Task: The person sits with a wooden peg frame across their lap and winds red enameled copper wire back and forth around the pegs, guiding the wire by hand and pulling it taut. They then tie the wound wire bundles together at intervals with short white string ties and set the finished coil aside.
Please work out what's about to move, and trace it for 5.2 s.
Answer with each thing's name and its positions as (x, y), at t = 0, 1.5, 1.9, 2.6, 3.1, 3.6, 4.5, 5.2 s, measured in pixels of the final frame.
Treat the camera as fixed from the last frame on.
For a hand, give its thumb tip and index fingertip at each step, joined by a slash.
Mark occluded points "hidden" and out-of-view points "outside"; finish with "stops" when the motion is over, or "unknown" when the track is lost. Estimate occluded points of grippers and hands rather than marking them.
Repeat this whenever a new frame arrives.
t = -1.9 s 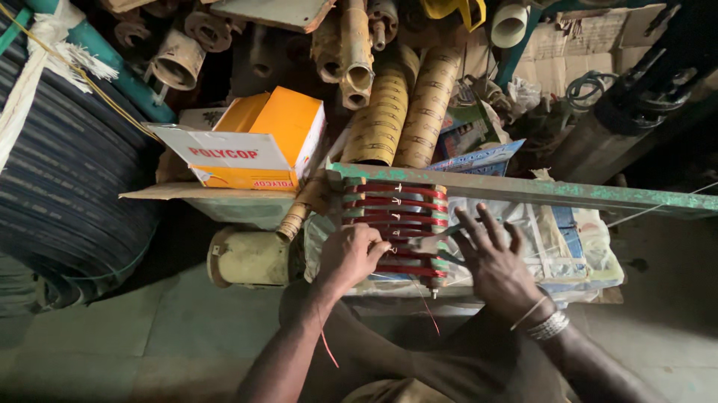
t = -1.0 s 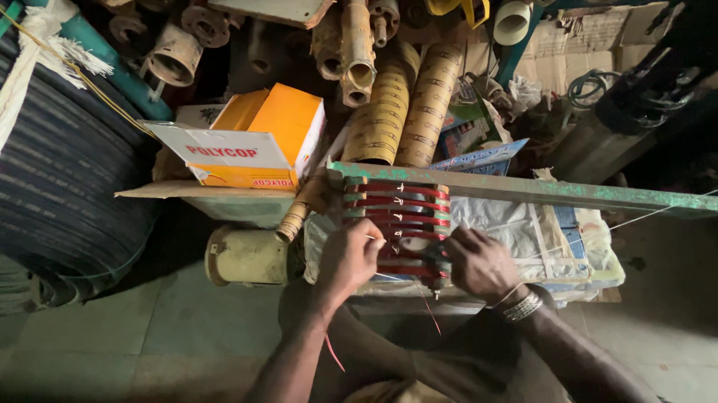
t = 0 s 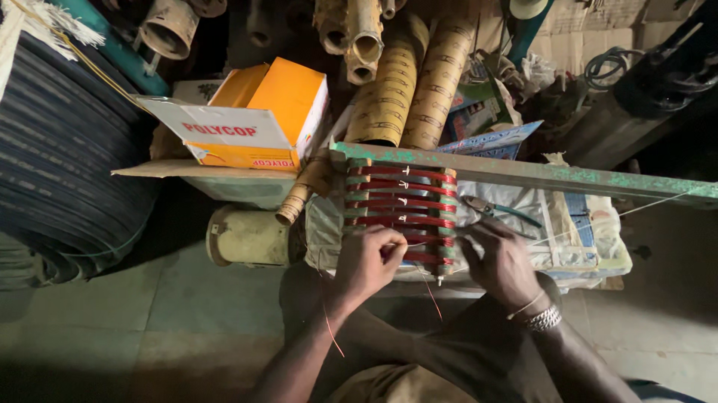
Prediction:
long white string: (583, 227) (620, 221) (623, 224) (587, 232) (589, 231) (587, 230) (615, 233) (591, 228)
left hand: (404, 248)/(401, 248) (398, 271)/(402, 258) (396, 257)/(393, 249) (393, 266)/(386, 265) (400, 264)/(400, 259) (399, 264)/(394, 263) (402, 263)/(402, 262) (400, 256)/(397, 256)
right hand: (458, 245)/(458, 227) (412, 237)/(414, 234) (422, 268)/(408, 259) (407, 261)/(407, 253) (413, 250)/(410, 245) (407, 269)/(396, 255) (416, 259)/(408, 248) (410, 258)/(402, 244)

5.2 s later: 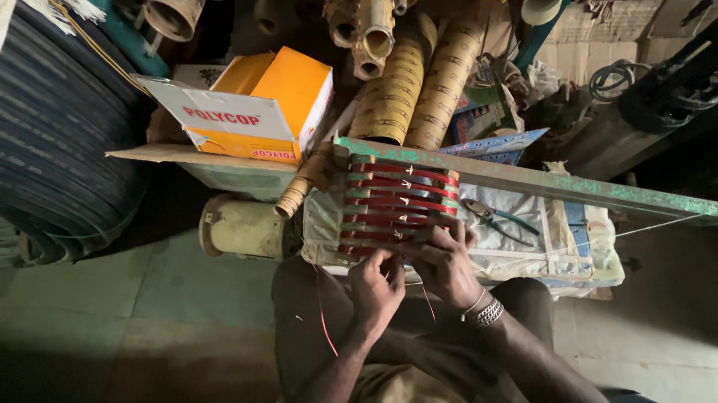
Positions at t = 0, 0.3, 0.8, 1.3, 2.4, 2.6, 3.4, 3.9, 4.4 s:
green-handled pliers: (495, 216) (495, 216) (495, 216) (495, 216) (501, 225) (493, 236) (434, 254) (435, 260) (491, 214)
long white string: (595, 240) (617, 237) (622, 236) (620, 240) (626, 238) (623, 236) (618, 241) (616, 233) (496, 296)
left hand: (399, 257)/(396, 256) (393, 259)/(390, 258) (395, 260)/(395, 257) (398, 263)/(392, 267) (401, 263)/(393, 264) (398, 257)/(389, 259) (392, 260)/(390, 256) (383, 257)/(378, 259) (435, 328)/(429, 333)
right hand: (409, 259)/(402, 245) (408, 257)/(400, 247) (401, 272)/(401, 248) (411, 260)/(406, 247) (515, 241)/(509, 232) (506, 263)/(485, 238) (459, 271)/(441, 247) (466, 267)/(458, 256) (496, 234)/(501, 223)

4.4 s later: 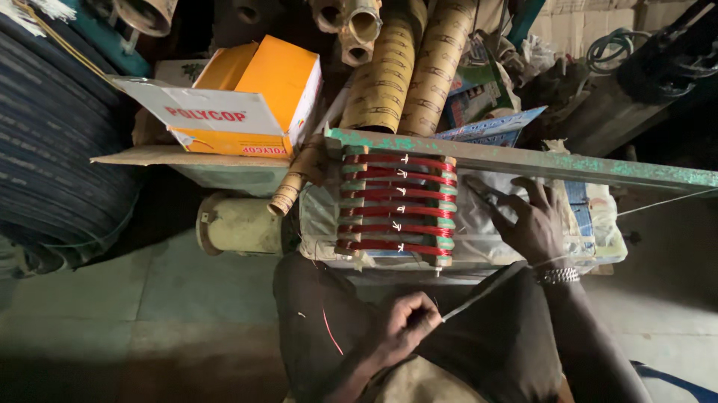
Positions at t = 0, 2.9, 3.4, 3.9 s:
long white string: (499, 281) (659, 238) stops
right hand: (496, 218)/(501, 206) (583, 287)/(599, 277) (551, 308)/(575, 278) (550, 311)/(566, 289)

